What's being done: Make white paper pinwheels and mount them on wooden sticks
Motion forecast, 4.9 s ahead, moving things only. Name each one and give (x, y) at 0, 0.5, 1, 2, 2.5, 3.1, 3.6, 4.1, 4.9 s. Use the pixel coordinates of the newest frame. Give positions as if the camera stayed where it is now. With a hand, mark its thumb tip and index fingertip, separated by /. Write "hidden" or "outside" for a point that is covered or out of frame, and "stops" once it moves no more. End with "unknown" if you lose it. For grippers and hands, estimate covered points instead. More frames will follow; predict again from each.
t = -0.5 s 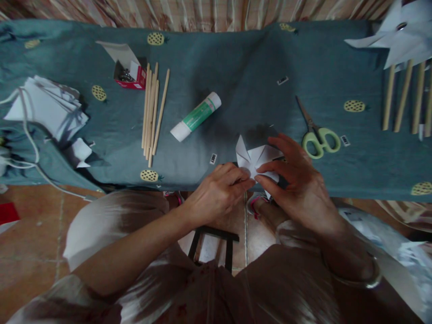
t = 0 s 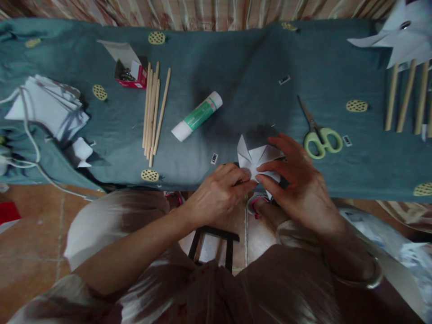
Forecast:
white paper pinwheel: (254, 166) (254, 165) (252, 162) (257, 165) (254, 162) (250, 151) (227, 148) (220, 146) (157, 118)
left hand: (249, 190)/(255, 185) (248, 190)/(255, 185) (249, 190)/(255, 186) (247, 189)/(253, 184) (245, 186)/(255, 180) (245, 166)/(239, 142) (234, 157)/(230, 153) (220, 155)/(219, 153) (153, 123)/(163, 121)
right hand: (262, 174)/(259, 176) (263, 176)/(252, 174) (260, 180)/(244, 175) (279, 165)/(277, 148) (270, 161)/(282, 139) (272, 148)/(284, 125) (246, 147)/(262, 117) (225, 146)/(245, 117) (216, 99)/(220, 97)

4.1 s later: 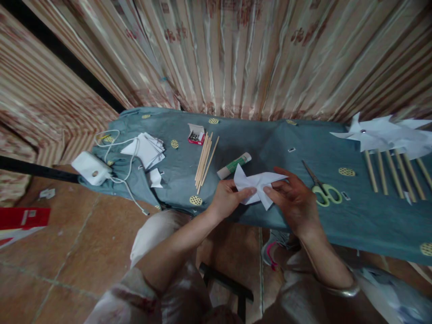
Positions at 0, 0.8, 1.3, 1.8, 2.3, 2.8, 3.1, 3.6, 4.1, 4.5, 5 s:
white paper pinwheel: (257, 185) (229, 167) (207, 162) (205, 164) (207, 163) (214, 165) (220, 169) (247, 173) (250, 170) stops
left hand: (260, 191)/(255, 190) (231, 171)/(229, 169) (207, 165)/(209, 163) (204, 166)/(209, 165) (207, 165)/(211, 164) (215, 168)/(218, 168) (220, 172)/(221, 168) (249, 175)/(246, 173) (253, 172)/(248, 171) stops
right hand: (262, 186)/(272, 170) (257, 160)/(256, 158) (196, 138)/(192, 139) (190, 139)/(192, 137) (191, 135)/(192, 136) (199, 129)/(198, 132) (250, 156)/(248, 157) (265, 189)/(258, 186) (269, 189)/(263, 188) (271, 191)/(264, 194) (273, 193)/(267, 195)

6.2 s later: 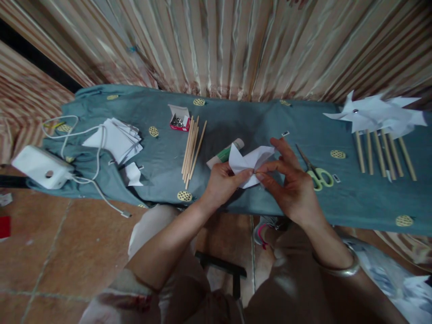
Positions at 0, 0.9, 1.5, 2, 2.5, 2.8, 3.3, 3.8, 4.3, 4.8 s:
left hand: (255, 171)/(252, 169) (255, 173)/(251, 171) (260, 174)/(255, 172) (256, 172)/(254, 169) (259, 176)/(252, 178) (258, 174)/(253, 178) (261, 173)/(255, 170) (261, 173)/(253, 173) (260, 172)/(254, 172) (261, 173)/(253, 167)
right hand: (258, 175)/(258, 176) (257, 175)/(257, 176) (257, 173)/(257, 174) (255, 172)/(277, 145) (255, 175)/(258, 170) (255, 175)/(259, 172) (255, 173)/(260, 172) (257, 172)/(260, 173) (255, 172)/(257, 171) (255, 174)/(257, 167)

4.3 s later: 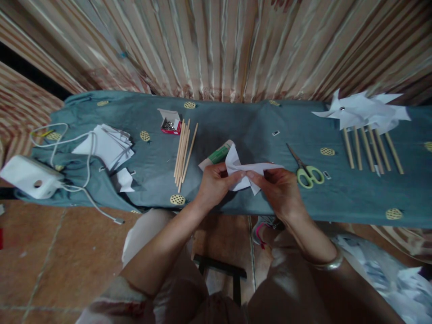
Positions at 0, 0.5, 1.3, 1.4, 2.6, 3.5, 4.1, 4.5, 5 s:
white paper pinwheel: (245, 174) (245, 173) (243, 173) (241, 172) (257, 166) (265, 167) stops
green and white glue stick: (217, 156) (217, 156) (217, 156) (217, 156) (217, 156) (216, 151) (198, 144) (206, 146) (206, 146)
wooden stick: (190, 152) (190, 152) (190, 152) (190, 152) (191, 153) (197, 157) (186, 150) (170, 148) (157, 128)
left hand: (249, 173)/(244, 173) (250, 174)/(243, 168) (248, 175)/(243, 168) (247, 175)/(241, 167) (191, 151)/(194, 145) (210, 164)/(207, 153) (197, 156)/(192, 149) (183, 152)/(176, 149) (177, 131)/(150, 115)
right hand: (244, 173)/(247, 172) (244, 175)/(247, 168) (244, 175)/(243, 168) (242, 175)/(242, 168) (260, 167)/(257, 161) (270, 169)/(266, 161) (269, 169)/(265, 162) (271, 171)/(267, 164) (271, 172)/(267, 166)

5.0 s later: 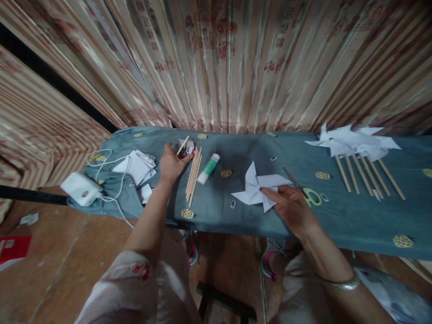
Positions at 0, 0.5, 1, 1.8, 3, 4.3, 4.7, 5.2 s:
white paper pinwheel: (260, 188) (264, 189) (263, 191) (263, 191) (262, 192) (264, 228) (249, 230) (243, 221)
green and white glue stick: (209, 168) (209, 168) (209, 168) (209, 168) (193, 163) stops
small red box of thumbtacks: (187, 151) (173, 145) stops
wooden stick: (178, 153) (167, 140) (189, 167) (168, 163) (164, 165) (232, 224) (237, 231) (246, 223)
bunch of wooden sticks: (193, 176) (193, 176) (192, 177) (170, 173) stops
left hand: (192, 156)/(173, 144) (179, 150)/(166, 139) (202, 169)/(196, 158) (170, 163)/(171, 159) (187, 160)/(188, 155) (236, 222)/(239, 218) (240, 232)/(244, 238) (239, 239)/(239, 248)
right hand: (262, 189)/(262, 185) (265, 190)/(269, 191) (265, 191)/(262, 186) (265, 191)/(263, 188) (263, 192)/(262, 190) (267, 224)/(265, 221) (255, 231)/(247, 227) (253, 226)/(246, 215)

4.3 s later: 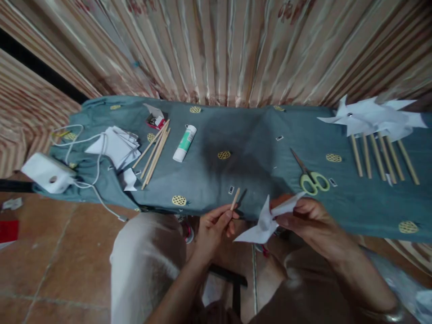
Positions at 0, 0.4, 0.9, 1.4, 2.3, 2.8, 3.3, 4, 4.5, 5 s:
white paper pinwheel: (269, 221) (249, 221) (241, 211) (240, 209) (240, 210) (241, 207) (240, 203) (240, 198) stops
wooden stick: (229, 214) (235, 220) (243, 210) (246, 209) (247, 209) (246, 205) (232, 238) (231, 251) stops
left hand: (234, 212)/(236, 207) (238, 221)/(241, 227) (235, 226)/(235, 236) (235, 228)/(235, 235) (236, 227)/(234, 234) (239, 225)/(238, 236) (239, 224)/(243, 224) (242, 225)/(241, 222) (243, 225)/(241, 219) (244, 226)/(240, 224)
right hand: (273, 218)/(269, 212) (255, 221)/(247, 218) (253, 215)/(245, 204) (252, 213)/(244, 201) (252, 211)/(245, 202) (250, 205)/(244, 203) (246, 200)/(246, 203) (243, 200)/(245, 201) (244, 200)/(248, 201) (245, 200)/(249, 200)

